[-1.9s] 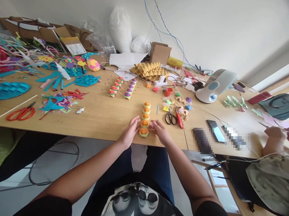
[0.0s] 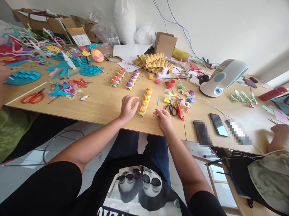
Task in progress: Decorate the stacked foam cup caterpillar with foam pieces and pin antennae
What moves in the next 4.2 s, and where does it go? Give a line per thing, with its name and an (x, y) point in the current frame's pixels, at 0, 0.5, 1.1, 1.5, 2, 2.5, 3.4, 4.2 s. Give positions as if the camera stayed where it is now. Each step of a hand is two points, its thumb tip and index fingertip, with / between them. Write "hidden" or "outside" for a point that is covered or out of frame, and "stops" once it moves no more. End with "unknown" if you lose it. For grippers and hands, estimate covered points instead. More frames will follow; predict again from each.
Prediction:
thin pink clay strip: (156, 113) (146, 117) (146, 118) (145, 119) (151, 117) (146, 116) stops
left hand: (138, 103)/(139, 99) (146, 120)/(146, 117) (145, 121)/(146, 116) (145, 120)/(144, 120) (141, 118)/(142, 117) (141, 119)/(148, 116) (140, 117)/(145, 115) (140, 117)/(145, 115)
right hand: (157, 108)/(157, 110) (146, 115)/(145, 120) (146, 116)/(144, 120) (145, 117)/(145, 125) (150, 113)/(150, 115) (147, 116)/(146, 120) (145, 117)/(146, 119) (146, 115)/(147, 122)

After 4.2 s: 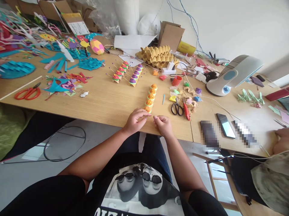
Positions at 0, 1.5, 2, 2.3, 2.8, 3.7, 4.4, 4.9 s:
left hand: (146, 118)/(151, 116) (152, 122)/(153, 118) (151, 118)/(152, 117) (150, 118)/(151, 117) (152, 121)/(152, 116) (150, 116)/(150, 118) stops

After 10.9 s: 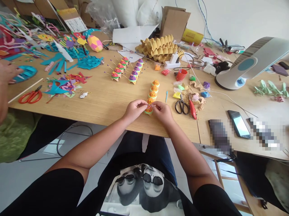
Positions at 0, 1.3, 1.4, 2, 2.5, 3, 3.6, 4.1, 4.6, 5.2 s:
thin pink clay strip: (149, 105) (149, 104) (149, 104) (150, 105) (150, 105) (161, 103) (156, 103) (151, 107) (158, 103) (151, 108)
right hand: (151, 105)/(150, 107) (150, 106)/(149, 105) (149, 107)/(148, 105) (152, 104)/(148, 104) (151, 105)/(147, 106) (160, 104)/(161, 100) (156, 102)/(159, 105) (151, 107)/(152, 110) (157, 101)/(157, 103) (151, 108)/(152, 109)

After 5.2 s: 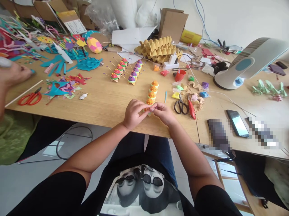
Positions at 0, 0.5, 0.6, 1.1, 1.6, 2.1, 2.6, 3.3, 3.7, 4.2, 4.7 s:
thin pink clay strip: (151, 109) (152, 105) (157, 105) (157, 103) (157, 95) (155, 96) (155, 95) (156, 96) (161, 96) (157, 97) (156, 96)
left hand: (149, 110)/(149, 107) (146, 108)/(148, 104) (146, 108)/(148, 104) (149, 97)/(151, 94) (154, 98)/(156, 94) (156, 99)/(156, 96) (154, 96)/(155, 94) (154, 97)/(158, 93) (153, 95)/(156, 92) (155, 98)/(157, 91) (156, 98)/(156, 96)
right hand: (151, 108)/(152, 109) (154, 104)/(154, 106) (155, 102)/(156, 108) (156, 100)/(155, 106) (158, 91)/(157, 102) (156, 93)/(158, 104) (157, 93)/(155, 97) (155, 95)/(155, 97) (160, 91)/(162, 99) (158, 92)/(156, 99) (158, 92)/(160, 104)

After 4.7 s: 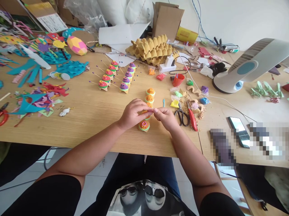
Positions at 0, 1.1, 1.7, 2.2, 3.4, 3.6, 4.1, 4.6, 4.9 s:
thin pink clay strip: (152, 110) (152, 111) (150, 110) (150, 110) (151, 105) (150, 106) (149, 111) stops
left hand: (152, 113)/(152, 110) (152, 112)/(150, 112) (149, 109)/(148, 110) (148, 108)/(146, 110) (146, 103)/(145, 102) (146, 103)/(144, 102) (148, 109)/(148, 108) stops
right hand: (154, 108)/(157, 119) (152, 110)/(151, 115) (150, 110)/(151, 113) (152, 109)/(151, 114) (156, 105)/(155, 109) (155, 106)/(154, 110) (151, 108)/(151, 114) (148, 110)/(151, 115) (147, 111)/(150, 115)

